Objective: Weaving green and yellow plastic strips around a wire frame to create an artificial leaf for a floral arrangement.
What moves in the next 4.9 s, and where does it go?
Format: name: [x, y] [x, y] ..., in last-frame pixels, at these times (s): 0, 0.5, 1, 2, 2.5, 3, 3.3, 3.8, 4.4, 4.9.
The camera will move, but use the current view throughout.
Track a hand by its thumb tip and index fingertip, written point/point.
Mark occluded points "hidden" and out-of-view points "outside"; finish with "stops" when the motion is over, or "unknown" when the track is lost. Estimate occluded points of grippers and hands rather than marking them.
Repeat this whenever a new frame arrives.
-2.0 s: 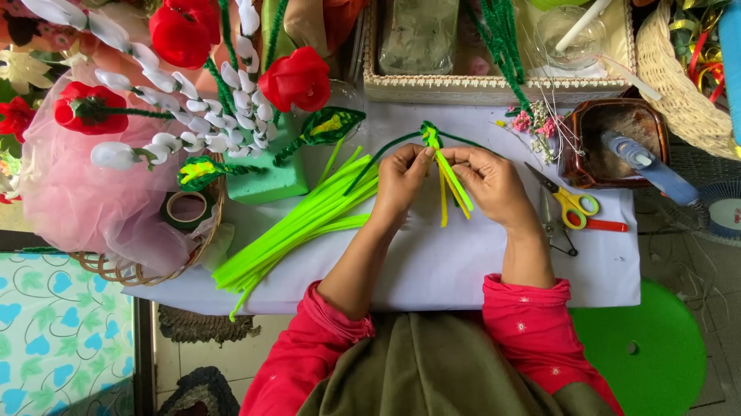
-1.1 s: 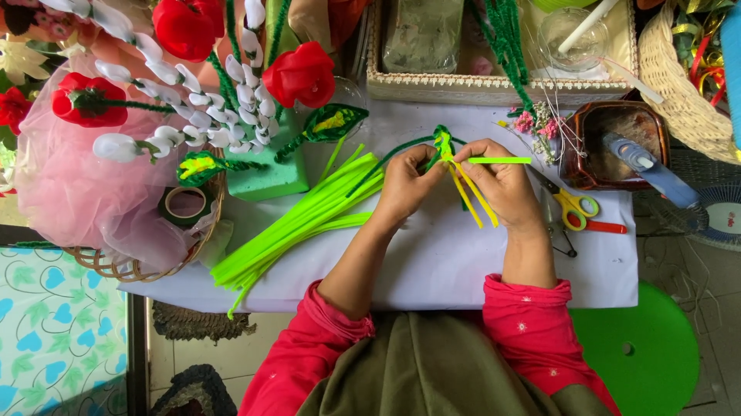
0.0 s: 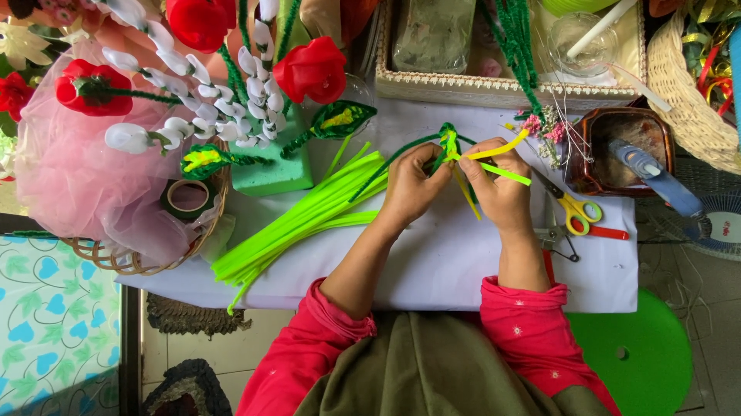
left hand: [447, 163]/[445, 164] [443, 153]/[440, 162] [453, 155]/[452, 157] [443, 158]/[440, 169] [443, 151]/[444, 152] [451, 155]/[456, 151] [448, 152]/[454, 136] [448, 165]/[445, 160] stops

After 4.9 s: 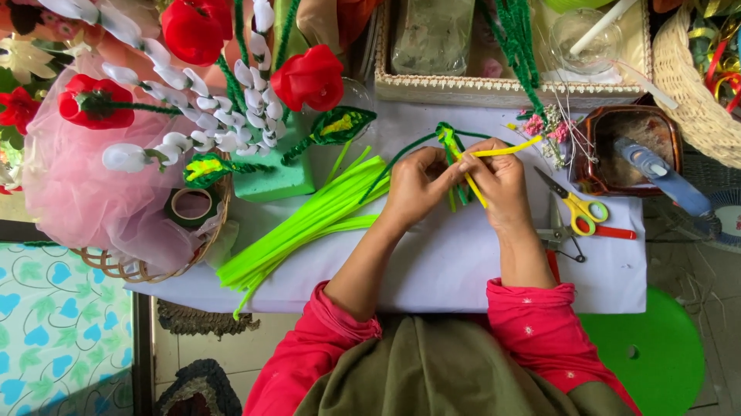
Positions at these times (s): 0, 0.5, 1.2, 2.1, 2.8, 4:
left hand: [461, 168]/[449, 166] [465, 176]/[444, 170] [446, 167]/[446, 164] [443, 158]/[444, 160] [452, 160]/[451, 161] [454, 159]/[451, 157]
right hand: [464, 154]/[465, 160] [461, 153]/[461, 156] [466, 156]/[466, 157] [452, 175]/[457, 160] [462, 160]/[459, 161] [473, 149]/[468, 160]

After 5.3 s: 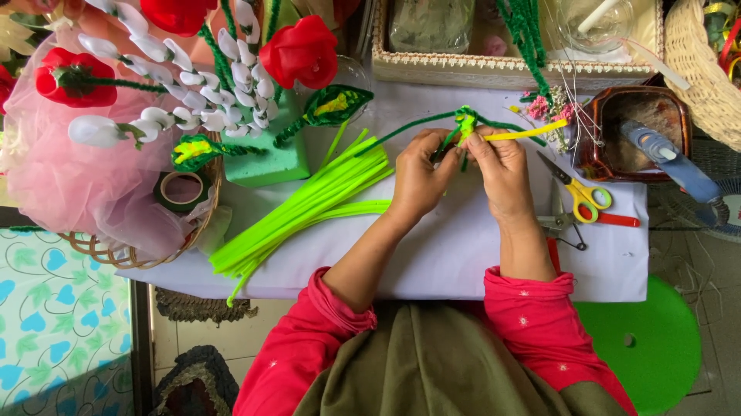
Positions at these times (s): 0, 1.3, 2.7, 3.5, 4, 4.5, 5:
green and yellow woven pipe-cleaner leaf: [467, 129] [457, 132] [440, 128] [435, 127] [447, 129] [455, 135] [445, 130]
left hand: [457, 149]/[455, 141] [460, 144]/[460, 143] [446, 133]/[448, 146] [443, 137]/[444, 147] [448, 141]/[446, 150] [456, 147]/[448, 154] [450, 139]/[447, 147]
right hand: [470, 133]/[461, 145] [463, 139]/[460, 146] [470, 141]/[471, 145] [458, 141]/[455, 131] [464, 139]/[458, 140] [468, 149]/[470, 146] [462, 156]/[461, 146]

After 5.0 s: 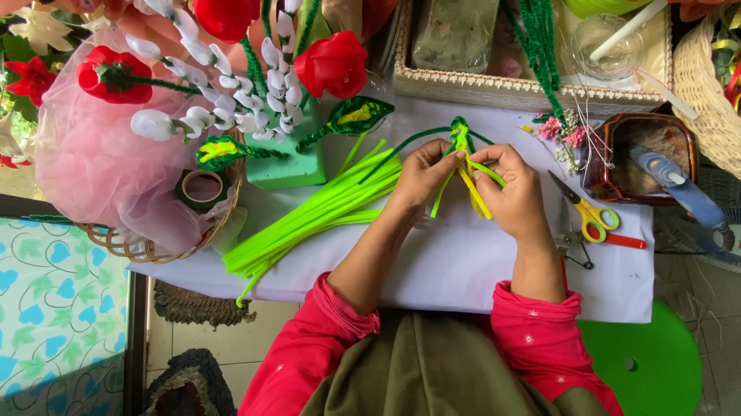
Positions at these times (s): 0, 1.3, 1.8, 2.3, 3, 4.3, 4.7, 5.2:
green and yellow woven pipe-cleaner leaf: [462, 144] [472, 153] [469, 154] [480, 162] [480, 168] [485, 170] [480, 164] [487, 161]
left hand: [466, 153]/[462, 161] [471, 163]/[470, 154] [464, 160]/[466, 176] [472, 164]/[470, 164] [469, 171]/[473, 165] [474, 173]/[477, 173] [474, 168]/[471, 173] [473, 167]/[481, 158]
right hand: [478, 170]/[477, 160] [502, 150]/[502, 140] [502, 164]/[486, 149] [491, 157]/[489, 158] [485, 158]/[483, 164] [485, 154]/[487, 155] [477, 161]/[485, 146] [490, 157]/[496, 142]

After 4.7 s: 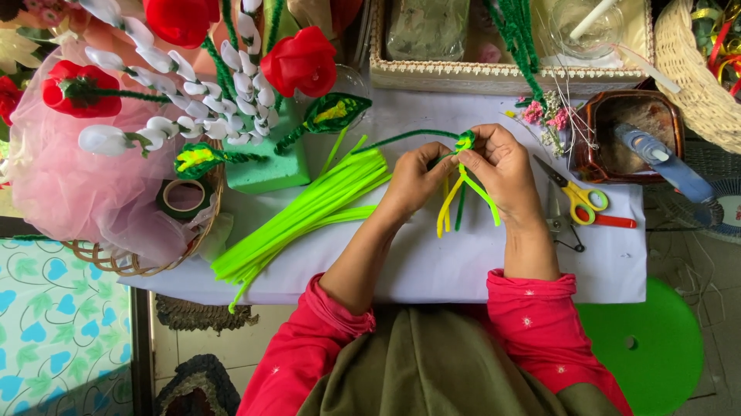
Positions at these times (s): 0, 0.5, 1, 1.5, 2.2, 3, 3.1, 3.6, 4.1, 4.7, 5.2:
green and yellow woven pipe-cleaner leaf: [462, 154] [469, 151] [468, 147] [467, 143] [469, 145] [472, 143] [472, 144] [481, 138] [476, 141] [466, 136] [469, 139]
left hand: [457, 158]/[454, 164] [455, 158]/[462, 148] [459, 169]/[458, 155] [448, 150]/[452, 150] [455, 161]/[453, 148] [458, 158]/[457, 153] [459, 160]/[459, 152] [459, 157]/[465, 148] [463, 164]/[461, 153] [453, 158]/[453, 149] [457, 161]/[454, 152]
right hand: [459, 151]/[466, 136] [471, 146]/[476, 131] [468, 151]/[477, 130] [467, 154]/[476, 128] [470, 155]/[475, 133] [470, 149]/[483, 131] [470, 149]/[483, 131] [478, 142]/[493, 128] [474, 145]/[488, 129] [471, 146]/[480, 133] [468, 154]/[478, 133]

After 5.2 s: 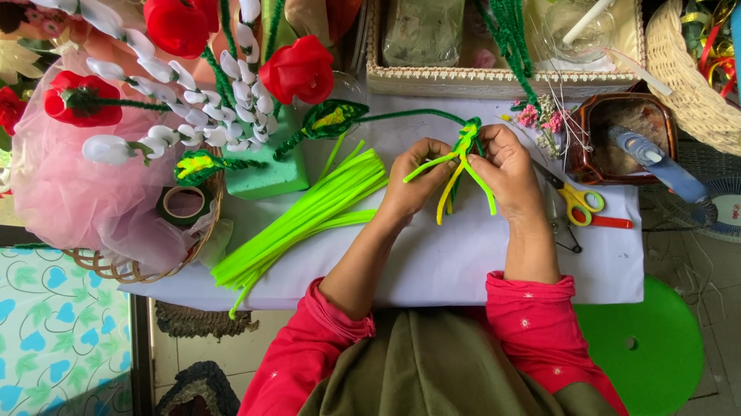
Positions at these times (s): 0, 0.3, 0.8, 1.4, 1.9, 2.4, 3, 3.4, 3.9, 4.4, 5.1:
green and yellow woven pipe-cleaner leaf: [465, 142] [462, 144] [459, 143] [462, 143] [464, 143] [463, 141] [461, 141] [462, 137] [464, 143] [463, 146] [450, 142]
left hand: [454, 163]/[451, 155] [455, 169]/[451, 163] [452, 165]/[446, 160] [452, 165]/[450, 155] [458, 164]/[452, 155] [457, 167]/[456, 159] [447, 164]/[455, 152] [448, 166]/[449, 150] [453, 173]/[454, 154] [447, 170]/[454, 151] [441, 153]/[441, 156]
right hand: [465, 157]/[474, 136] [466, 154]/[475, 143] [455, 163]/[460, 150] [463, 163]/[475, 133] [471, 158]/[487, 155] [469, 166]/[469, 146] [465, 153]/[460, 151] [460, 162]/[462, 152] [469, 163]/[471, 151] [469, 168]/[471, 151] [460, 158]/[460, 145]

